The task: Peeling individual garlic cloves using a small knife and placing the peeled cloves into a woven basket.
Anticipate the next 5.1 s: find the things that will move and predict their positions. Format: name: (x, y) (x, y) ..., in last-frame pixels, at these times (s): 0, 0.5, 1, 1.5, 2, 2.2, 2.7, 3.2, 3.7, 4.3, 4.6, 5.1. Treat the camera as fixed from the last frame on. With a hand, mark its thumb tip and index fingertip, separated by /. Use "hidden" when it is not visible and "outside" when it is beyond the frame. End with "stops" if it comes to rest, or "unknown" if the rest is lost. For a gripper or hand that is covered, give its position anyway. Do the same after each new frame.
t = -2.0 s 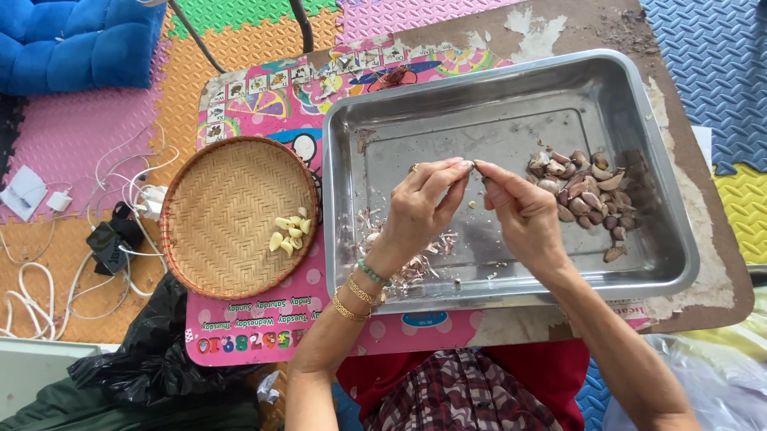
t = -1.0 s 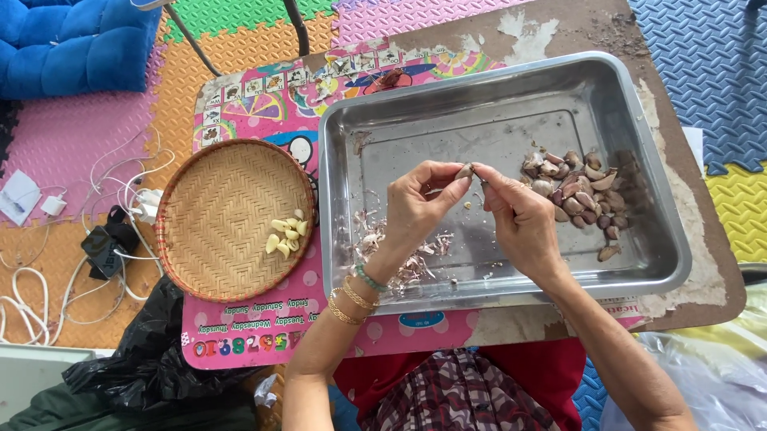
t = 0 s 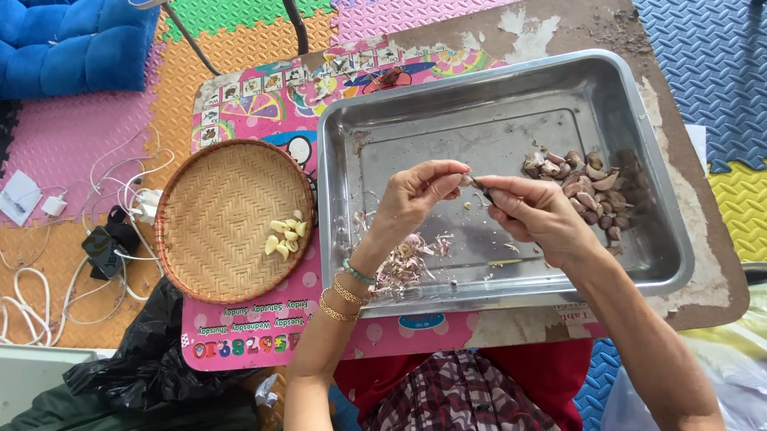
garlic clove: (464, 180) (461, 169) (464, 171) (463, 190) (455, 186) (458, 174) (455, 177) (420, 155) (448, 172) (454, 178) stops
small black-handled knife: (484, 192) (479, 189) (482, 178) (484, 197) (493, 226) (497, 220) (492, 219) (516, 206) (484, 190) (465, 187) (469, 189) (474, 191)
left hand: (457, 178)/(466, 167) (452, 164)/(459, 159) (469, 177)/(465, 165) (461, 188)/(467, 180) (446, 178)/(457, 174) (444, 168)/(452, 158) (462, 180)/(464, 160) (421, 157)/(428, 143) (440, 170)/(453, 154) (451, 179)/(455, 161) stops
right hand: (498, 193)/(483, 181) (489, 195)/(478, 167) (489, 185)/(478, 164) (497, 200)/(481, 186) (488, 200)/(466, 178) (492, 188)/(476, 168) (480, 191)/(465, 173) (518, 175)/(504, 152) (495, 195)/(482, 177) (474, 194)/(458, 170) (474, 190)/(458, 169) (479, 197)/(473, 169)

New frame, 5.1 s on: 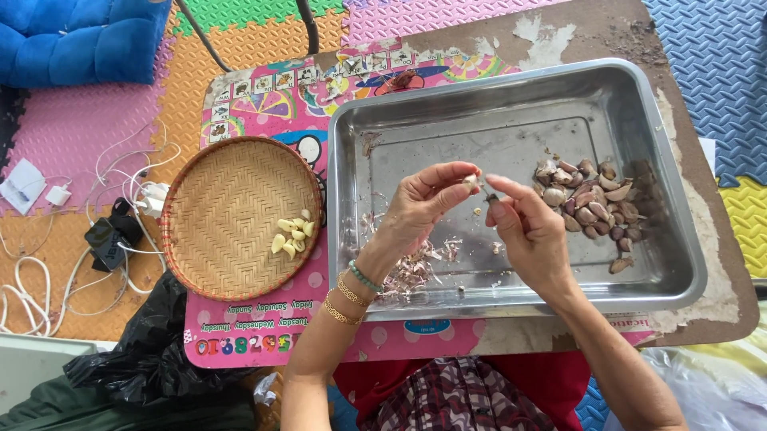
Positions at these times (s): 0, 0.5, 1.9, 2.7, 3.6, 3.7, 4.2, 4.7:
right hand: (496, 204)/(491, 176) (497, 204)/(482, 182) (495, 206)/(479, 183) (494, 201)/(478, 177) (491, 198)/(487, 164) (488, 198)/(481, 167) (492, 199)/(476, 178) (518, 187)/(504, 166)

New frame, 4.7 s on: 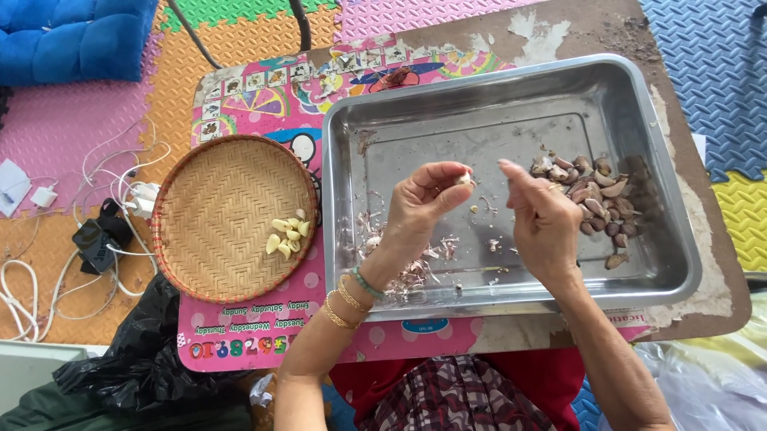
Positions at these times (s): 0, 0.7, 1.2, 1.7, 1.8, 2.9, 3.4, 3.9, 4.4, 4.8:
right hand: (516, 185)/(503, 164) (510, 204)/(494, 185) (501, 206)/(483, 182) (500, 206)/(482, 182) (498, 205)/(480, 181) (508, 199)/(508, 183) (501, 210)/(484, 185) (502, 210)/(483, 187) (503, 209)/(484, 186) (502, 211)/(490, 182)

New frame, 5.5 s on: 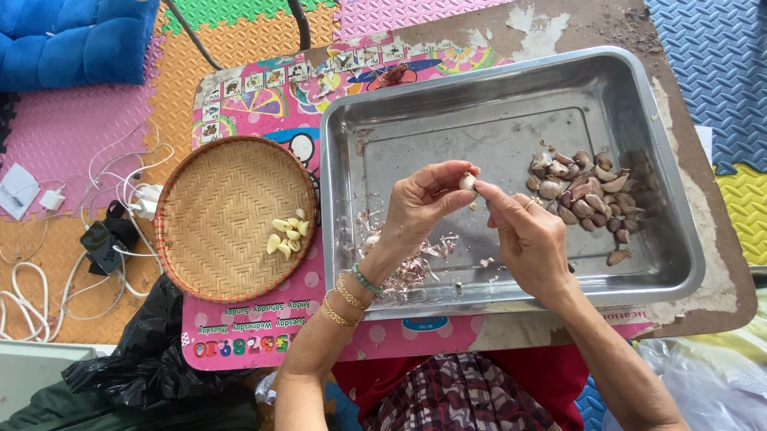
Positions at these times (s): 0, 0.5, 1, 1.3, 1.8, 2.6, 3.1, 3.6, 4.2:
small black-handled knife: (495, 198) (499, 193) (504, 198) (490, 200) (485, 200) (495, 193) (502, 190) (500, 199) (480, 202)
left hand: (476, 197)/(469, 164) (472, 195)/(475, 166) (468, 192)/(476, 167) (470, 193)/(476, 172) (465, 186)/(472, 167) (467, 186)/(474, 164) (470, 193)/(478, 169) (464, 184)/(475, 163) (462, 184)/(468, 167)
right hand: (496, 207)/(478, 186) (505, 195)/(491, 179) (511, 199)/(496, 185) (499, 206)/(483, 186) (496, 207)/(478, 185) (492, 200)/(475, 181) (506, 190)/(496, 173) (503, 202)/(498, 186) (491, 206)/(473, 182)

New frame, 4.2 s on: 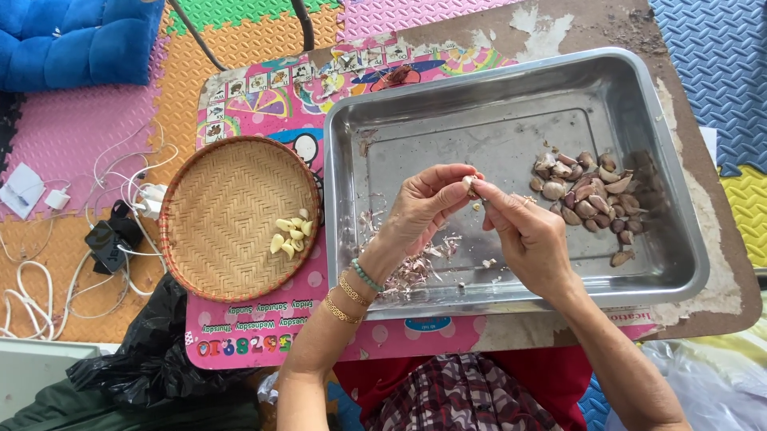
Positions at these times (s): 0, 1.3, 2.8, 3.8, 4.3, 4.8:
small black-handled knife: (483, 201) (486, 199) (517, 230) (493, 204) (488, 205) (503, 201)
right hand: (494, 206)/(476, 182) (493, 203)/(478, 179) (523, 193)/(516, 171) (499, 210)/(487, 184) (493, 209)/(480, 185) (494, 203)/(480, 181)

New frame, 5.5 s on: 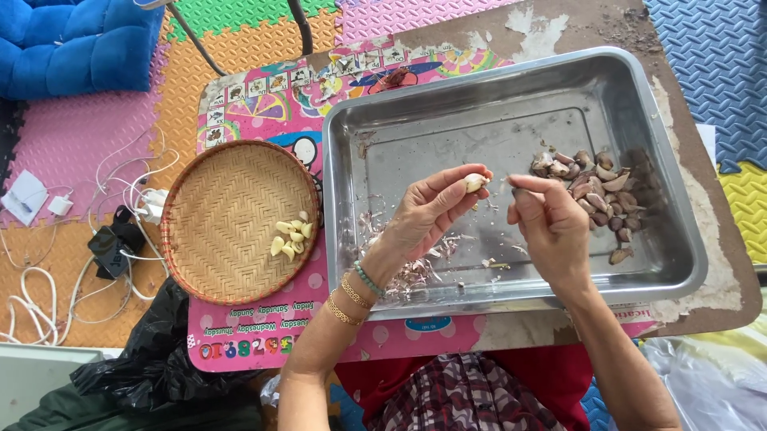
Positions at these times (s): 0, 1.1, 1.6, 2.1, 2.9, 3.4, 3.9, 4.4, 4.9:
small black-handled knife: (516, 194) (483, 203) (489, 197) (518, 189) (484, 204) (480, 201) (485, 197) (489, 194) (516, 192)
left hand: (463, 184)/(480, 165) (469, 187)/(477, 172) (472, 189)/(480, 172) (462, 183)/(476, 166) (464, 190)/(471, 175) (465, 188)/(470, 178) (463, 187)/(465, 174) (464, 182)/(476, 172) (457, 180)/(472, 169)
right hand: (522, 194)/(514, 177) (494, 205)/(478, 185) (494, 195)/(484, 177) (524, 191)/(517, 175) (491, 207)/(477, 185) (492, 207)/(478, 185) (488, 202)/(472, 182) (493, 193)/(484, 176) (522, 193)/(513, 170)

